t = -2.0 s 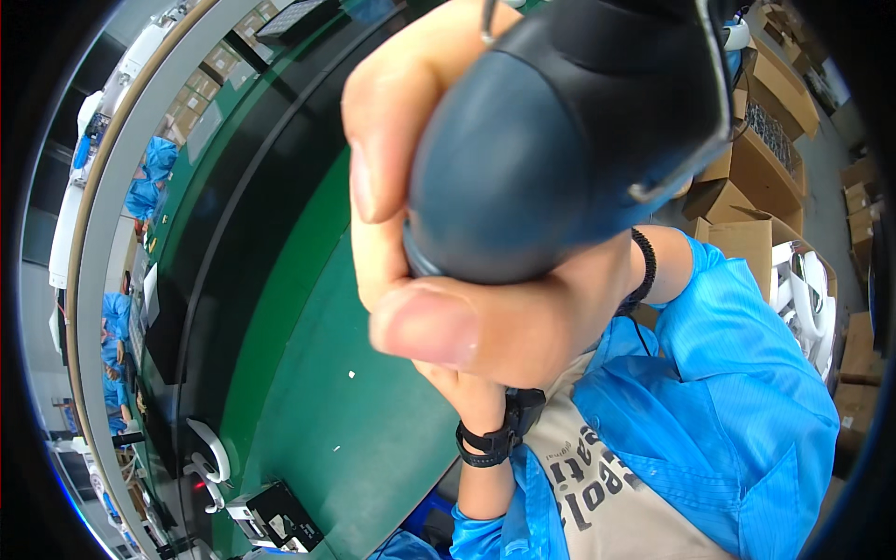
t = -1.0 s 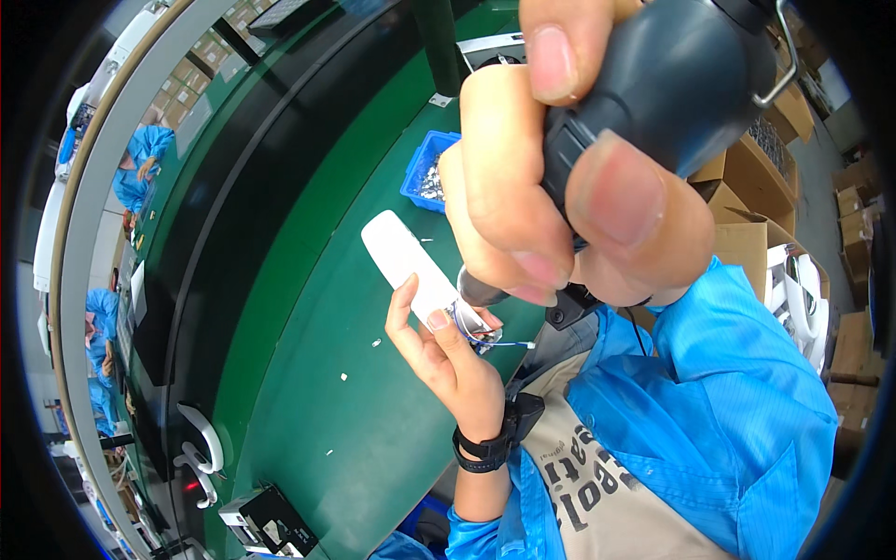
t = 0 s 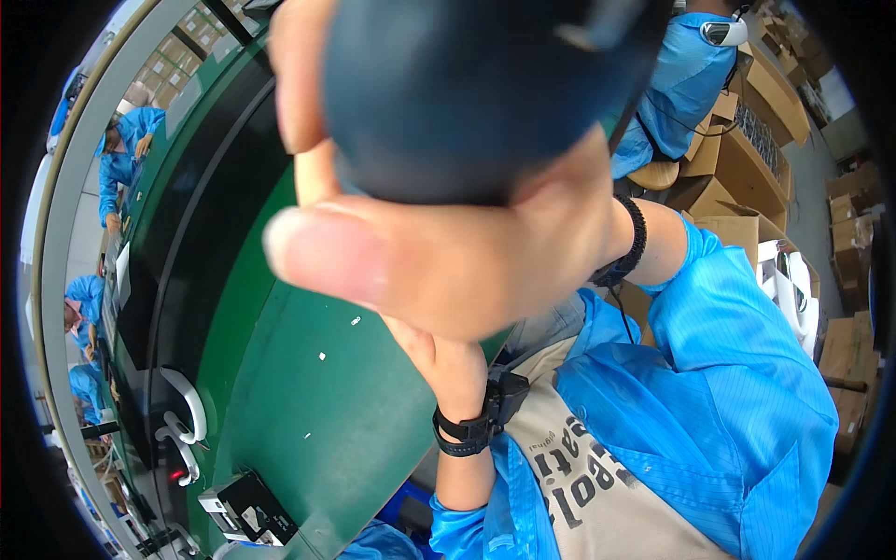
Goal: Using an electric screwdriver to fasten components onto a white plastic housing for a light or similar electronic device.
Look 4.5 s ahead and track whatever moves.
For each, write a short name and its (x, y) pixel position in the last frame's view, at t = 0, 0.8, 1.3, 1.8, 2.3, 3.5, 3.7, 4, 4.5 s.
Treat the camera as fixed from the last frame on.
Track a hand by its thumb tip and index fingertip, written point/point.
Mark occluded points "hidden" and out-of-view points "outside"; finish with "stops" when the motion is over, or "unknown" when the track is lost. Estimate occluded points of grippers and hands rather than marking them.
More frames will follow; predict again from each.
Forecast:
dark electric screwdriver: (469, 91) (160, 215) (119, 285) (123, 376) (104, 307) (121, 460) (125, 491) (126, 537) (610, 487)
white curved plastic housing: hidden (452, 318) (443, 329) (441, 340) (418, 338) (422, 383) (427, 393) (433, 403) (351, 354)
left hand: (424, 287)/(395, 257) (413, 297)/(369, 258) (398, 314)/(352, 279) (402, 322)/(353, 284) (385, 340)/(342, 294) (375, 372)/(331, 327) (383, 379)/(342, 333) (378, 389)/(347, 340) (384, 406)/(351, 357)
right hand: (313, 272)/(328, 144) (196, 378)/(196, 270) (183, 420)/(185, 317) (202, 472)/(173, 378) (163, 415)/(161, 311) (213, 550)/(163, 467) outside/(175, 495) outside/(177, 536) (443, 552)/(513, 423)

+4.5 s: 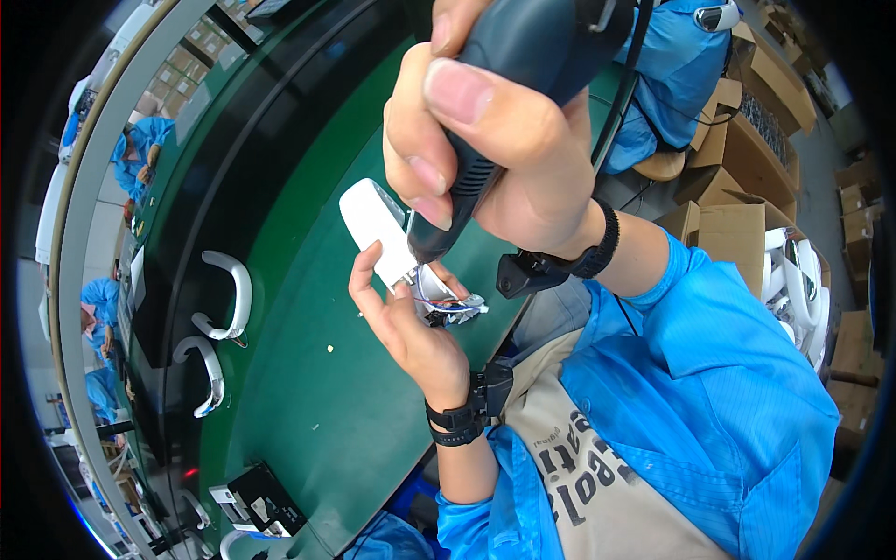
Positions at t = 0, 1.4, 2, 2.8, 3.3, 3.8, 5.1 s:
dark electric screwdriver: (504, 91) (541, 133) (543, 138) (366, 129) (243, 203) (234, 224) (441, 108)
white curved plastic housing: (381, 235) (394, 245) (390, 254) (433, 320) (462, 341) (468, 337) (490, 301)
left hand: (401, 283)/(380, 242) (407, 293)/(379, 252) (405, 300)/(378, 261) (406, 309)/(379, 271) (408, 315)/(371, 279) (417, 311)/(376, 275) (447, 279)/(429, 249)
right hand: (426, 96)/(444, 21) (512, 93)/(511, 57) (551, 96)/(526, 67) (267, 279)/(298, 156) (260, 380)/(277, 274) (282, 393)/(280, 297) (371, 243)/(371, 166)

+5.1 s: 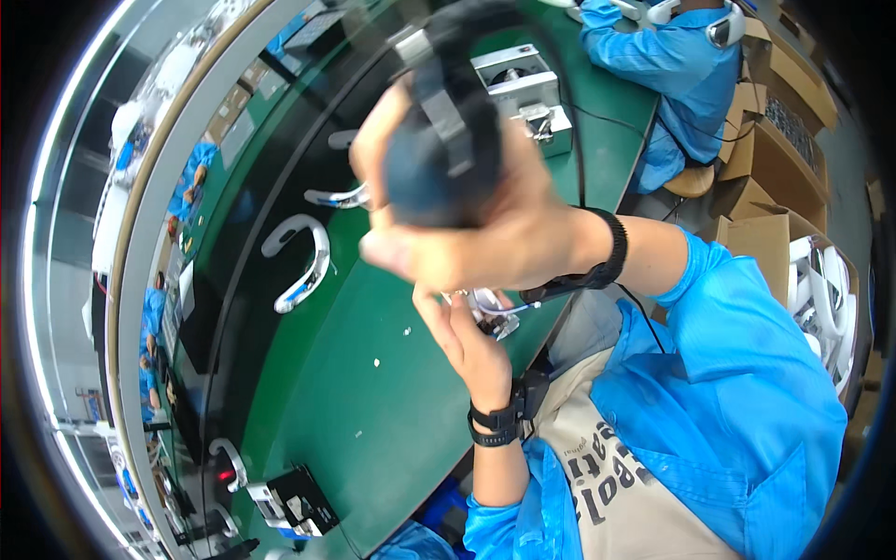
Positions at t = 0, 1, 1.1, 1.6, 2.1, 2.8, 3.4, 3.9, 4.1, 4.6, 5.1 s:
dark electric screwdriver: (445, 147) (543, 53) (551, 61) (592, 65) (554, 92) (519, 99) (618, 60) (556, 78) (503, 52) stops
white curved plastic housing: (486, 308) (547, 80) (531, 103) (473, 183) (456, 199) (431, 188) (383, 157) (368, 132) stops
white curved plastic housing: (319, 249) (319, 249) (319, 249) (319, 249) (319, 249) (319, 249) (319, 249) (383, 144) (378, 148) (294, 234) (407, 275)
left hand: (451, 296)/(436, 269) (488, 271)/(452, 254) (491, 269)/(455, 252) (501, 259)/(468, 240) (503, 262)/(473, 239) (509, 263)/(466, 242) (362, 274)/(368, 285) (403, 140)/(376, 126) (386, 150)/(388, 137) (292, 245)/(292, 224) (438, 292)/(421, 269)
right hand: (391, 246)/(393, 189) (514, 62)/(524, 52) (524, 56)/(532, 49) (590, 25)/(564, 15) (539, 107)/(523, 76) (449, 192)/(468, 139) (596, 77)/(591, 71) (541, 128)/(547, 85) (535, 176)/(528, 152) (468, 210)/(463, 201) (473, 187)/(474, 182)

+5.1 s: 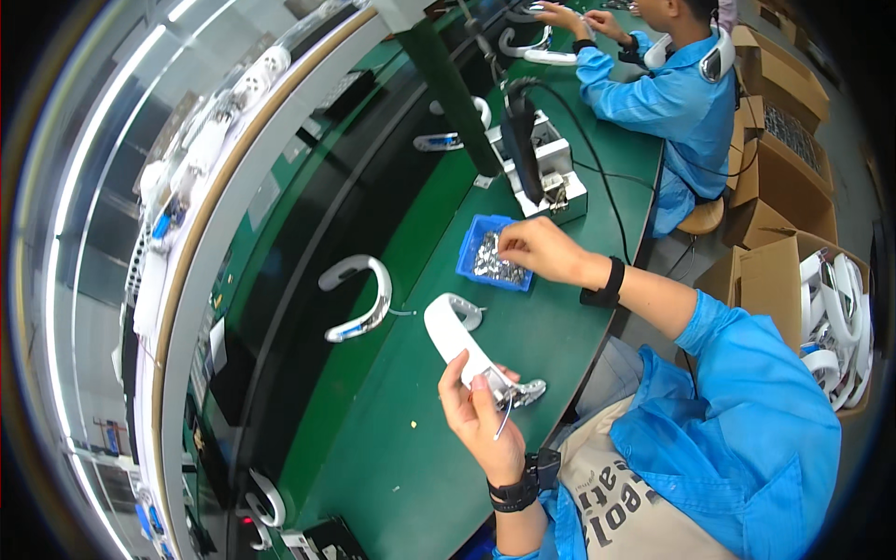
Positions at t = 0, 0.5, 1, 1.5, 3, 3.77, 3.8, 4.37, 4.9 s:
dark electric screwdriver: (521, 140) (521, 140) (521, 140) (521, 140) (566, 134) (572, 168) (572, 172) (523, 264) (506, 267)
white curved plastic housing: (454, 336) (464, 338) (468, 326) (463, 327) (535, 264) (493, 301) (488, 303) hidden hidden
small metal clip: hidden (503, 260) (505, 266) (502, 365) hidden hidden hidden hidden hidden
left hand: (479, 375)/(463, 353) (502, 376)/(471, 350) (504, 375)/(476, 346) (499, 371)/(478, 336) (480, 370)/(475, 357) (480, 372)/(479, 361) (483, 369)/(482, 358) (497, 358)/(460, 337) (498, 366)/(473, 344)
right hand: (505, 257)/(506, 251) (507, 255)/(504, 256) (510, 263)/(508, 264) (514, 363)/(517, 360) (532, 135)/(535, 135) (560, 133)/(545, 154) (564, 135)/(545, 158) (448, 358)/(482, 339) (441, 359)/(467, 331)

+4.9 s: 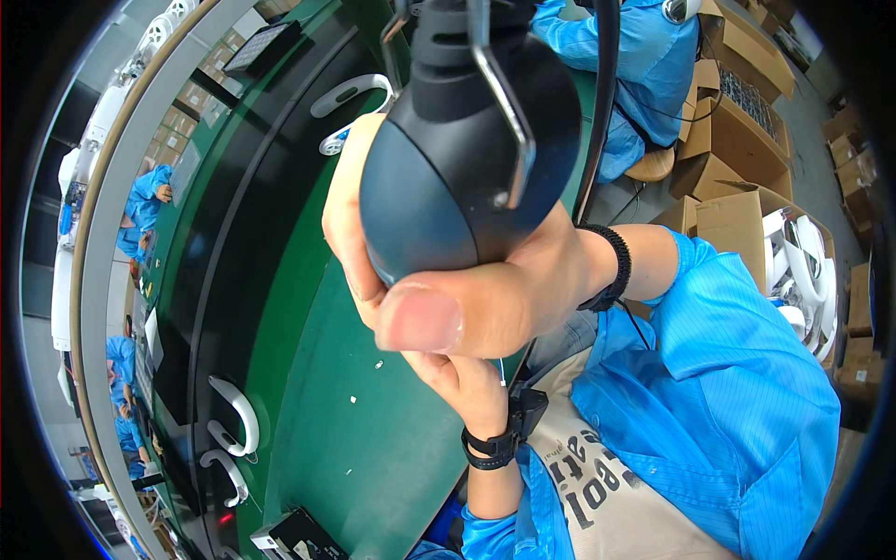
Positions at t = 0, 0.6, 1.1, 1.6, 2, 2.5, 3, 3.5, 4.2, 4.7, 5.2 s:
dark electric screwdriver: (462, 168) (433, 215) (519, 47) (530, 59) (612, 95) (473, 185) (284, 407) (580, 144) (505, 107) (433, 60) (433, 60)
white curved plastic housing: hidden hidden (441, 242) (422, 255) (408, 266) (407, 263) (413, 262) (403, 301) (230, 302) (250, 311) (250, 311)
white curved plastic housing: (231, 472) (231, 472) (231, 472) (231, 472) (231, 472) (231, 472) (231, 472) (231, 472) (231, 472) (188, 412) (222, 464)
left hand: (445, 322)/(412, 297) (442, 318)/(420, 302) (427, 325)/(417, 312) (449, 313)/(427, 299) (460, 302)/(434, 288) (468, 303)/(443, 286) (474, 304)/(447, 282) (443, 318)/(460, 301) (256, 304)/(239, 303) (258, 386)/(255, 397) (260, 457)/(271, 431)
right hand: (359, 342)/(400, 289) (378, 365)/(401, 295) (475, 43)/(482, 55) (500, 45)/(499, 73) (709, 106)/(552, 119) (590, 223)/(458, 195) (459, 367)/(418, 257) (607, 115)/(549, 124) (516, 186)/(507, 159) (448, 227)/(435, 217) (400, 368)/(383, 359)

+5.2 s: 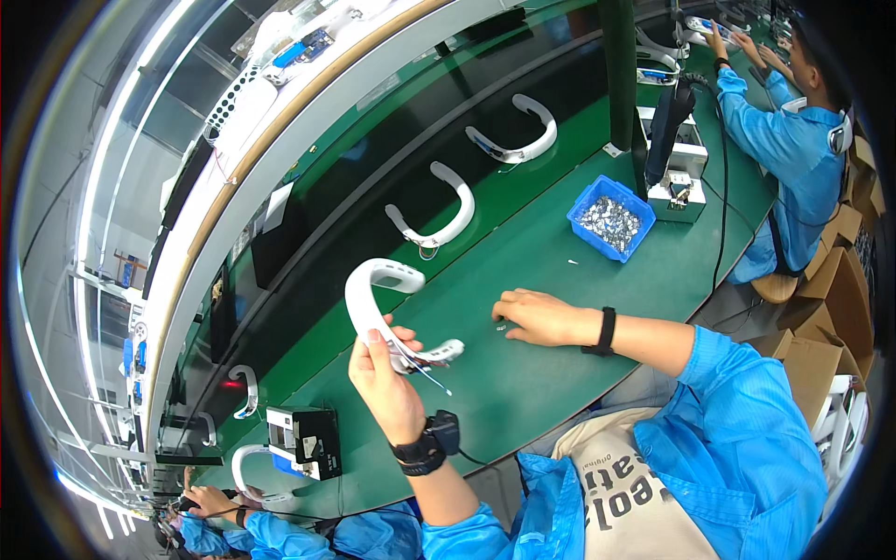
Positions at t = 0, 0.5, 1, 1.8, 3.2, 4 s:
dark electric screwdriver: (665, 129) (665, 129) (665, 129) (665, 129) (760, 156) (768, 184)
white curved plastic housing: (364, 304) (482, 295) (609, 267) (603, 257) (602, 237) (591, 234)
small metal clip: (500, 328) (549, 296) (612, 316) hidden hidden hidden
left hand: (370, 330)/(390, 318) (481, 335)/(499, 306) (583, 306)/(569, 271) (597, 306)/(583, 271) (594, 287)/(582, 256) (588, 293)/(575, 262)
right hand: (512, 335)/(503, 320) (552, 300)/(552, 297) (615, 319)/(619, 322) (690, 205)/(695, 195) (747, 136)/(732, 133) (670, 219)/(696, 203)

